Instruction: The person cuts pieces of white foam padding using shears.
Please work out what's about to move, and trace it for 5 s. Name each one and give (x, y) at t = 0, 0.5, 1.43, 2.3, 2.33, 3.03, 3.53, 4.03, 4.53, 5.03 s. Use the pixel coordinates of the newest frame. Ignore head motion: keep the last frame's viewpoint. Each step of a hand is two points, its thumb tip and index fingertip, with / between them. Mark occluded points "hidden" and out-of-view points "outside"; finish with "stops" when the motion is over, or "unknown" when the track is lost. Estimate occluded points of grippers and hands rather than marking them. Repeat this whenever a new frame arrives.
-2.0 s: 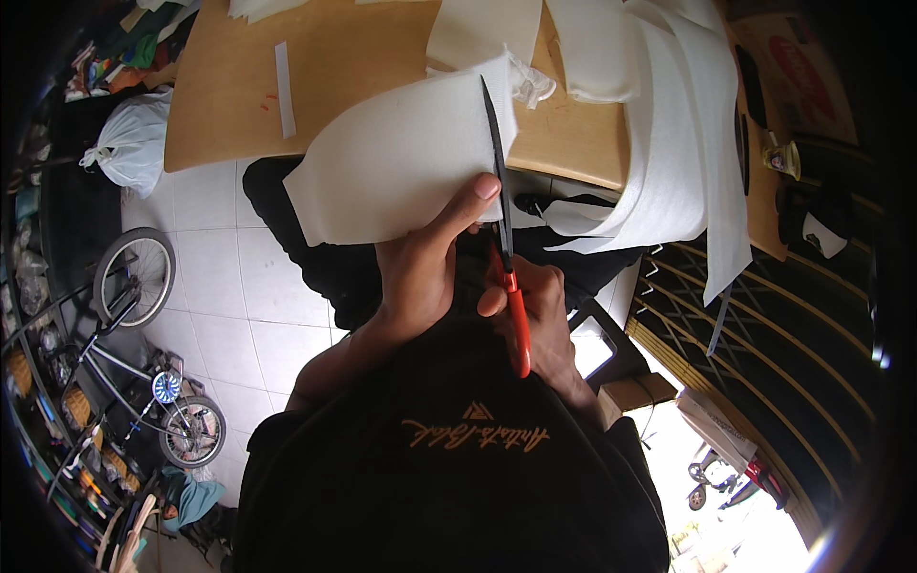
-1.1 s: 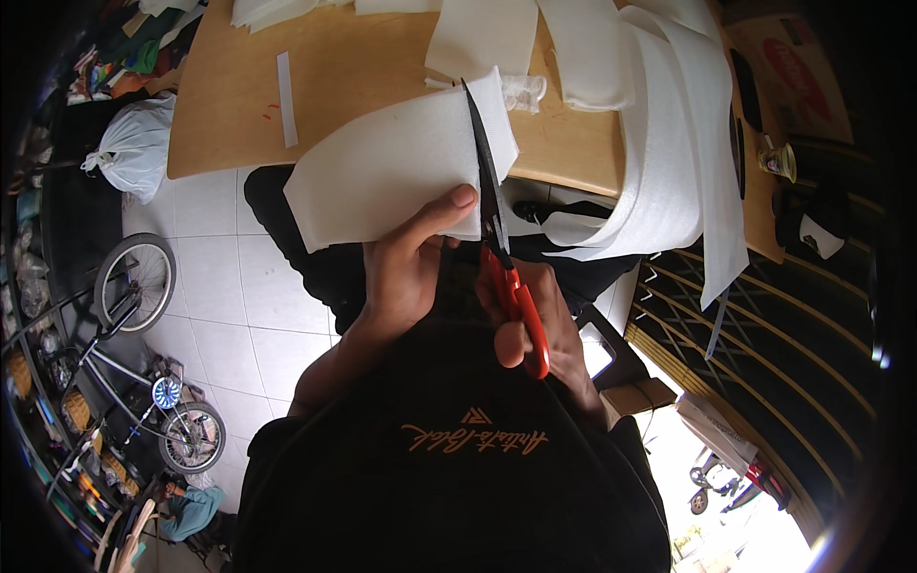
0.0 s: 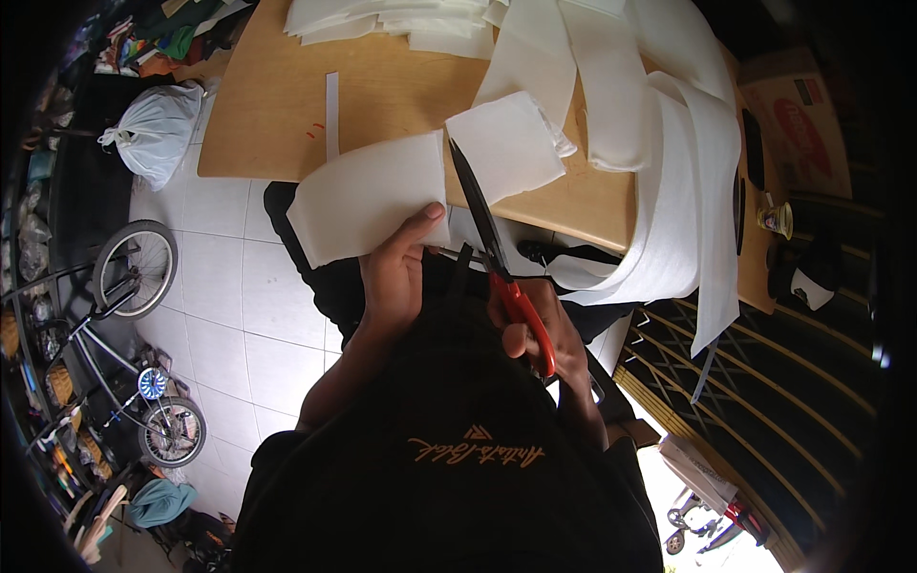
red-handled shears: (502, 275) (607, 280) (604, 119) stops
rectangular white foam piece: (370, 196) (368, 212) (383, 268) (391, 256) (392, 257) (358, 224) (241, 90) outside outside outside
small square foam offcut: (507, 145) (507, 145) (507, 145) (721, 142) (715, 140) hidden hidden hidden hidden hidden
left hand: (428, 206)/(420, 191) (423, 253)/(410, 223) (436, 342)/(432, 313) (436, 318)/(434, 282) (439, 323)/(437, 286) (461, 388)/(468, 337) (292, 104)/(285, 83) outside outside outside
right hand: (489, 345)/(511, 325) (574, 300)/(592, 312) (611, 136)/(623, 151) (726, 142)/(735, 153) (718, 142)/(729, 153) (344, 212)/(328, 174) (318, 50)/(338, 20) (555, 152)/(564, 138) (602, 162)/(616, 147) (597, 161)/(619, 140)

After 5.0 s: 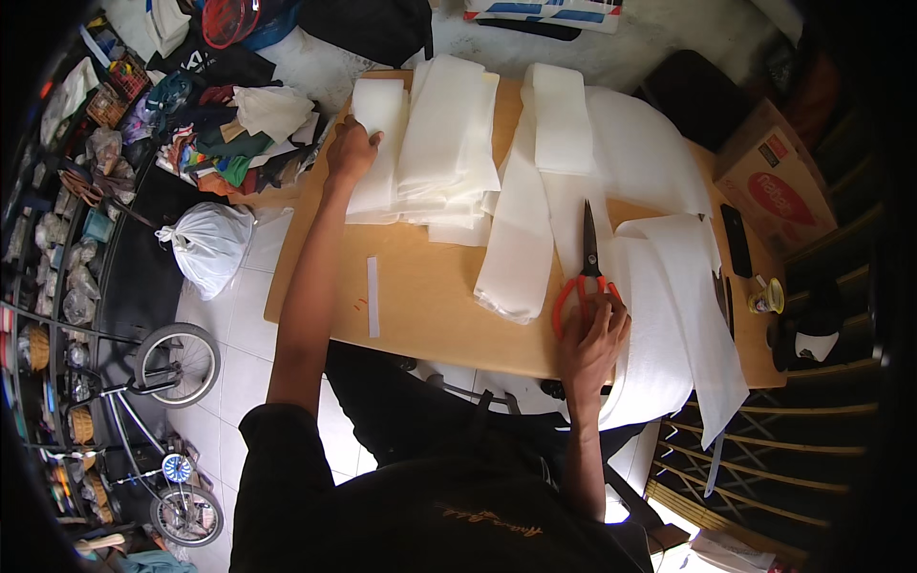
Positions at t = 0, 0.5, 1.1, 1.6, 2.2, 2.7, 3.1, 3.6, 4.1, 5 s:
red-handled shears: (590, 275) (590, 275) (590, 275) (590, 275) (588, 272) (654, 297) (604, 257) (581, 265) (582, 263) (587, 301)
rectangular white foam piece: (374, 148) (378, 138) (372, 177) stops
folded bundle of long white foam strips: (549, 172) (549, 172) (531, 166) (530, 170) (559, 165) (332, 212) (293, 534) (366, 429) (429, 396) (575, 355)
left hand: (374, 133)/(348, 121) (393, 107)/(364, 102) (546, 83)/(517, 62) (540, 103)/(529, 77) (556, 74)/(546, 57) (183, 123)/(184, 78) (67, 444)/(79, 450) (321, 403)/(333, 319) (400, 392)/(376, 318) (567, 405)/(548, 369)
right hand: (581, 312)/(597, 290) (580, 311)/(594, 294) (575, 316)/(590, 294) (572, 317)/(590, 297) (586, 291)/(597, 302) (643, 313)/(648, 307) (583, 284)/(600, 276) (578, 278)/(601, 282) (574, 280)/(603, 275) (627, 381)/(644, 341)

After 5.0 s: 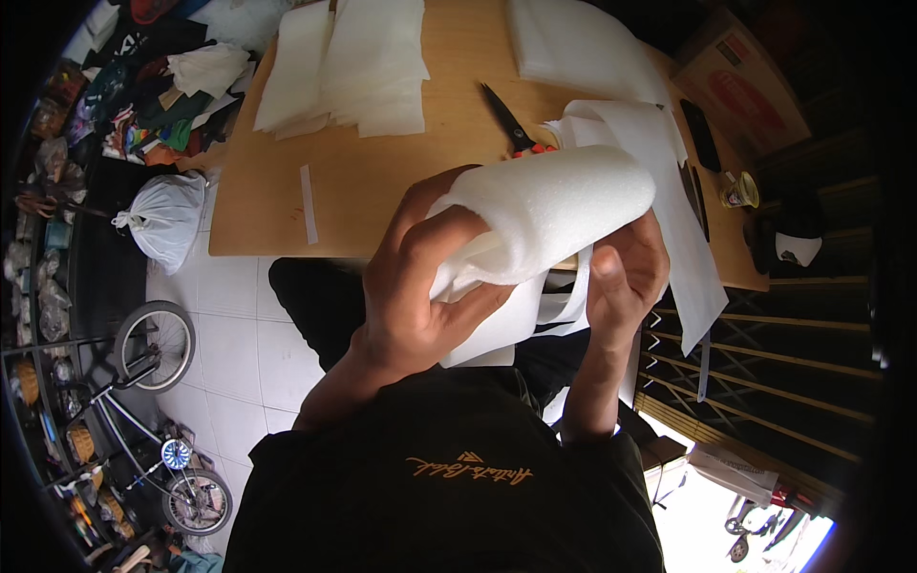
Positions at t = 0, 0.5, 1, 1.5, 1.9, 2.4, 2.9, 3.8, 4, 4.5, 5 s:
folded bundle of long white foam strips: (530, 229) (532, 229) (556, 264) (579, 251) (626, 173) (683, 288) (450, 206) (482, 200) (486, 189) (461, 190) (464, 204)
left hand: (520, 269)/(480, 208) (515, 272)/(516, 221) (515, 290)/(539, 237) (508, 291)/(529, 244) (489, 196)/(522, 181) (430, 101)/(444, 60) (384, 103)/(405, 93) (430, 150)/(417, 123) (489, 201)/(434, 137) (463, 179)/(427, 140) (472, 203)/(412, 141)
right hand: (588, 234)/(602, 192) (571, 255)/(594, 182) (639, 219)/(596, 195) (675, 198)/(617, 184) (708, 143)/(641, 127) (710, 45)/(645, 38) (481, 181)/(483, 173) (502, 177)/(528, 145) (502, 172)/(547, 132) (537, 165)/(573, 140) (512, 174)/(547, 131)

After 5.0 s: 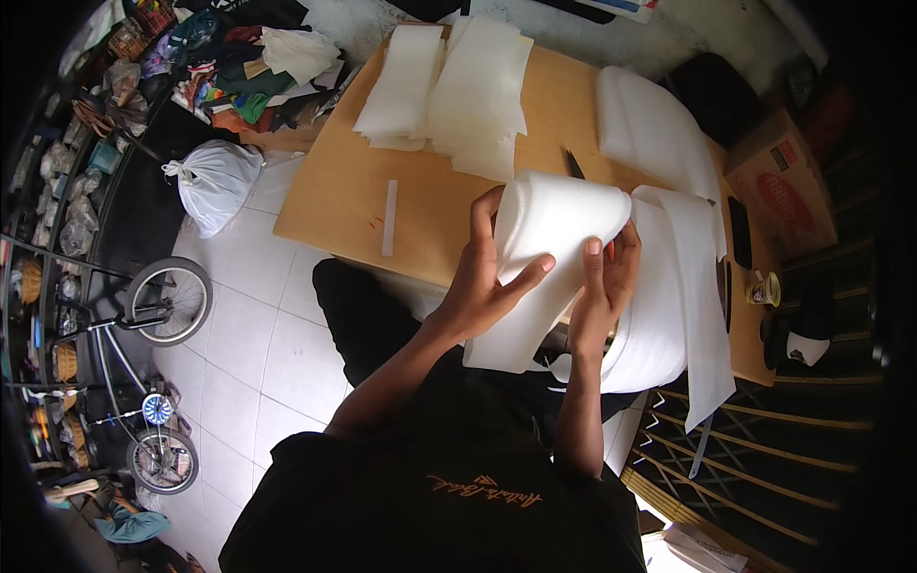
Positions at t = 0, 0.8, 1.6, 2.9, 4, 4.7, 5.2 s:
red-handled shears: (576, 172) (576, 172) (576, 172) (576, 172) (576, 172) (576, 172) (596, 220)
folded bundle of long white foam strips: (542, 258) (555, 271) (550, 298) (531, 288) (514, 297) (514, 293) (463, 292)
left hand: (552, 259)/(510, 190) (556, 276)/(537, 186) (553, 264)/(557, 231) (513, 292)/(526, 263) (518, 293)/(527, 256) (526, 291)/(501, 238) (456, 256)/(438, 198)
right hand: (589, 242)/(621, 210) (592, 255)/(587, 216) (579, 271)/(586, 221) (549, 297)/(587, 229) (533, 305)/(558, 269) (534, 284)/(558, 270) (606, 243)/(620, 238)

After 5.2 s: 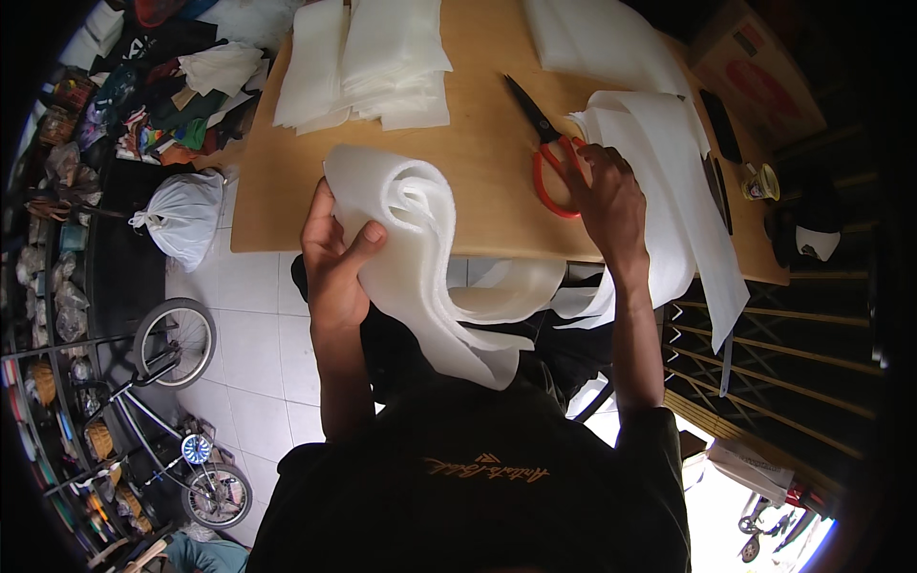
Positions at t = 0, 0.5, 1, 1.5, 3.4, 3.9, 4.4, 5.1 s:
red-handled shears: (553, 140) (549, 138) (640, 252) (598, 348) (603, 341) (582, 340) (586, 341) (574, 199)
folded bundle of long white foam strips: (413, 258) (371, 272) (399, 243) (408, 242) (434, 278) (433, 277) (464, 303) (446, 271)
left hand: (390, 223)/(362, 166) (318, 228)/(326, 173) (366, 215)/(344, 155) (388, 215)/(358, 154) (429, 294)/(397, 213) (433, 302)/(403, 216) (465, 329)/(449, 250) (445, 293)/(418, 223)
right hand: (571, 162)/(586, 154) (565, 168)/(573, 163) (652, 292)/(602, 249) (687, 432)/(565, 366) (615, 396)/(594, 358) (687, 401)/(582, 381) (621, 439)/(592, 383) (561, 225)/(595, 235)

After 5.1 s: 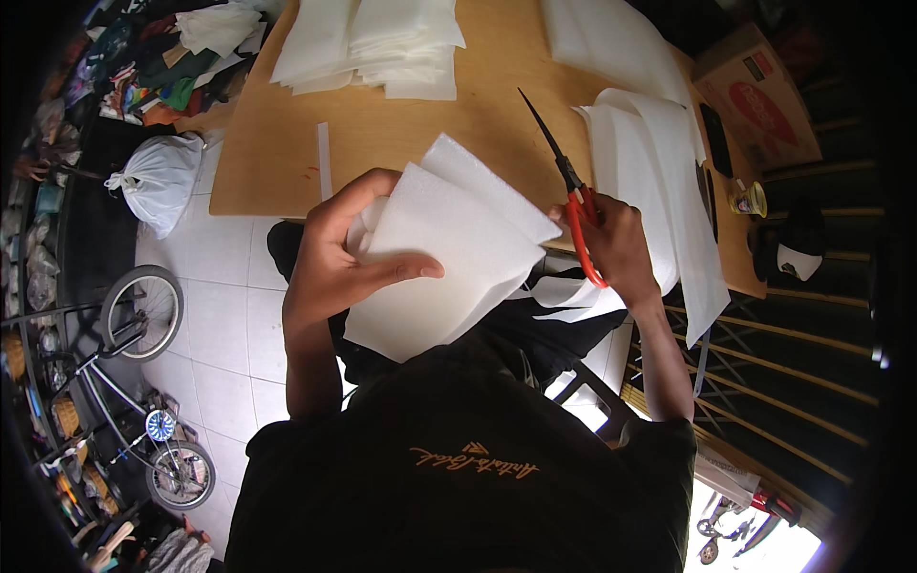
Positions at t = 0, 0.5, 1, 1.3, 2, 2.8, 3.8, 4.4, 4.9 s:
red-handled shears: (573, 189) (540, 150) (543, 150) (540, 151) (566, 225) stops
folded bundle of long white foam strips: (447, 246) (403, 213) (416, 208) (426, 206) (458, 217) (527, 134) (552, 108) (580, 134) (488, 143)
left hand: (446, 269)/(421, 193) (402, 183)/(367, 143) (424, 187)/(386, 145) (431, 200)/(394, 157) (476, 236)/(451, 177) outside outside (510, 156)/(566, 131) (474, 141)/(496, 123)
right hand: (558, 213)/(589, 227) (528, 171)/(562, 178) (547, 170)/(569, 166) (538, 176)/(567, 173) (516, 223)/(525, 191) (637, 434)/(646, 440) (635, 441)/(637, 426) (705, 478)/(690, 488) (635, 198)/(583, 213)

